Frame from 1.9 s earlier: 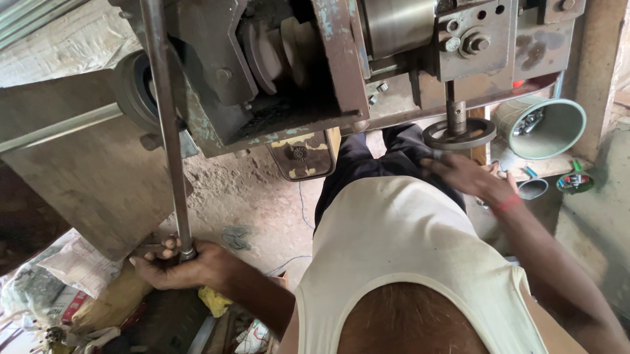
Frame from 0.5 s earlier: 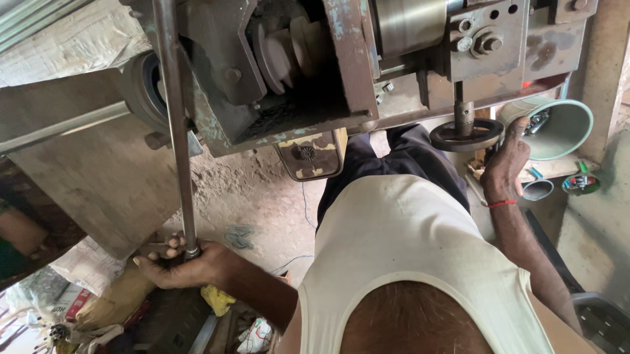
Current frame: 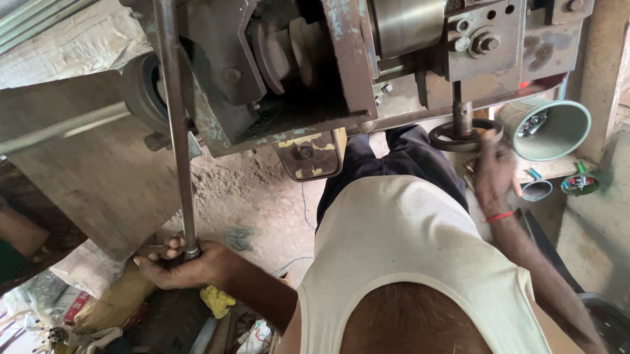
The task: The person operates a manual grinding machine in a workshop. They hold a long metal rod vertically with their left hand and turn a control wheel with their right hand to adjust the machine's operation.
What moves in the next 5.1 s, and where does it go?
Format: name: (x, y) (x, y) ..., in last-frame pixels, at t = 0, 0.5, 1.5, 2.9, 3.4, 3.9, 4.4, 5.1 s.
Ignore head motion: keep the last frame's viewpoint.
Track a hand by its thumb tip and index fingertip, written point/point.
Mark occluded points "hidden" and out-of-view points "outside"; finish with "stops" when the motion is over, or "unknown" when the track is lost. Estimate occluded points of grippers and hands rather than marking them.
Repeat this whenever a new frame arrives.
right hand: (488, 134)/(471, 157) (462, 161)/(457, 159) (464, 146)/(456, 154) (475, 156)/(464, 154) (446, 152)/(441, 147) (445, 147)/(445, 142) (527, 119)/(487, 129) (435, 146)/(436, 142)

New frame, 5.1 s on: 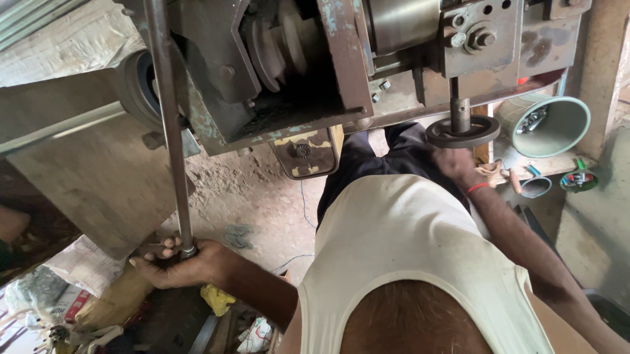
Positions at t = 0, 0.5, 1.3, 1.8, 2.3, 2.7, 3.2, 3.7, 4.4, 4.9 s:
left hand: (135, 265)/(148, 259) (150, 266)/(153, 257) (136, 268)/(149, 258) (135, 265)/(149, 258) (135, 267)/(147, 258) (139, 268)/(140, 257) (145, 269)/(155, 258) (138, 269)/(141, 255) (137, 271)/(145, 259) (133, 267)/(145, 258)
right hand: (434, 143)/(434, 139) (450, 144)/(445, 135) (462, 147)/(454, 151) (525, 117)/(486, 129) (475, 134)/(466, 156) (481, 146)/(476, 145) (453, 145)/(446, 138) (439, 151)/(441, 144) (525, 117)/(486, 127) (463, 136)/(455, 149)

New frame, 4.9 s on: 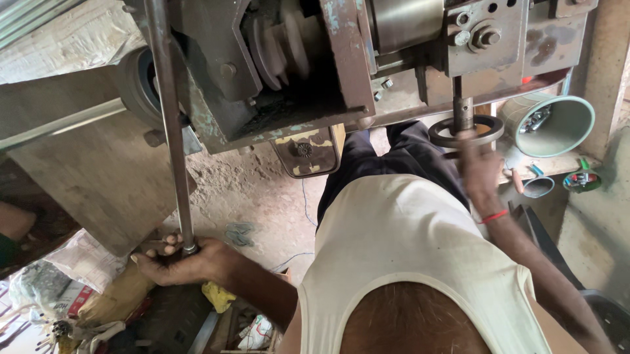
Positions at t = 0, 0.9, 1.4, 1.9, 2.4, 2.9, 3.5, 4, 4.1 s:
right hand: (466, 136)/(458, 149) (449, 146)/(451, 143) (446, 147)/(444, 150) (530, 115)/(491, 130) (450, 141)/(451, 149) (444, 159)/(437, 155) (468, 148)/(462, 141) (514, 122)/(481, 131) (523, 119)/(486, 128)

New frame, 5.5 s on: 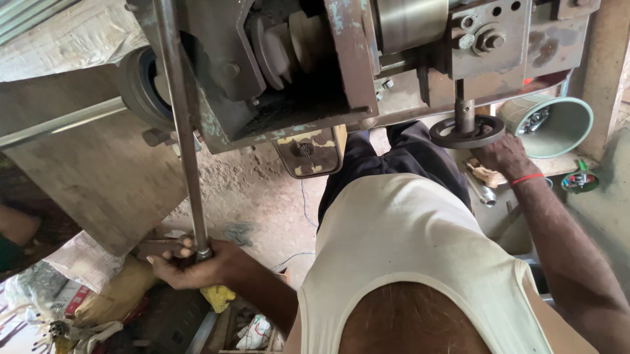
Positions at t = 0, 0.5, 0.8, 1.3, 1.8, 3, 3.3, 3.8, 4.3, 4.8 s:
left hand: (161, 258)/(161, 256) (152, 268)/(143, 253) (171, 252)/(150, 253) (154, 265)/(148, 251) (144, 264)/(144, 250) (141, 266)/(149, 252) (148, 265)/(150, 250) (149, 266)/(149, 253) (172, 239)/(144, 249) (161, 256)/(158, 252)
right hand: (468, 143)/(454, 135) (476, 135)/(471, 126) (501, 124)/(478, 143) (536, 113)/(499, 131) (452, 137)/(451, 139) (450, 143)/(446, 149) (531, 118)/(494, 127) (534, 108)/(506, 137) (472, 136)/(468, 138) (461, 139)/(458, 134)

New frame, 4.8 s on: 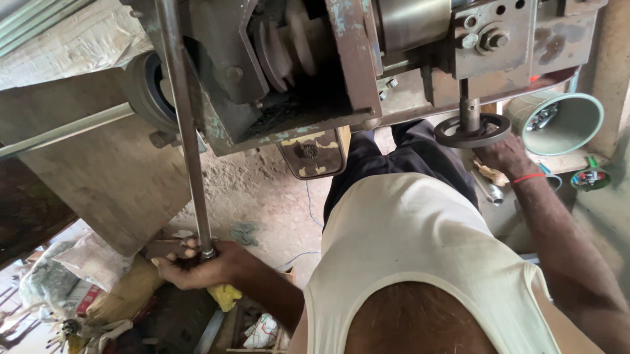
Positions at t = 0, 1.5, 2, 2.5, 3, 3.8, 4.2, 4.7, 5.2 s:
left hand: (167, 262)/(164, 259) (152, 270)/(163, 259) (157, 271)/(154, 260) (147, 269)/(161, 260) (148, 270)/(161, 259) (152, 273)/(160, 259) (148, 265)/(160, 255) (165, 268)/(170, 258) (152, 268)/(160, 257)
right hand: (465, 141)/(462, 135) (504, 126)/(485, 150) (479, 156)/(471, 158) (446, 151)/(441, 150) (458, 146)/(453, 159) (539, 112)/(509, 139) (455, 132)/(459, 132) (465, 146)/(458, 139) (483, 145)/(476, 139)

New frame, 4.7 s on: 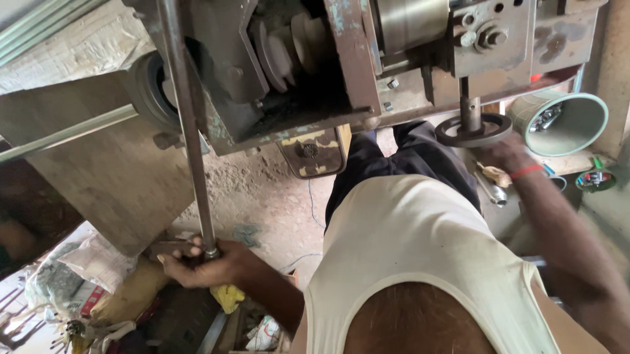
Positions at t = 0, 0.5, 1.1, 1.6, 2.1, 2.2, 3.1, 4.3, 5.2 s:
long metal lever rod: (191, 131) (184, 126) (181, 125) (179, 128) (178, 129) (179, 128) (183, 130) stops
left hand: (164, 265)/(170, 255) (152, 265)/(160, 255) (151, 266)/(162, 256) (148, 268)/(162, 256) (147, 265)/(154, 255) (151, 267)/(154, 256) (179, 238)/(148, 260) (179, 249)/(153, 257) (172, 259)/(157, 264)
right hand: (465, 144)/(459, 136) (483, 142)/(476, 137) (539, 113)/(502, 131) (537, 109)/(505, 137) (459, 133)/(460, 136) (491, 137)/(487, 139) (487, 135)/(478, 128) (475, 136)/(469, 151) (449, 148)/(445, 142)

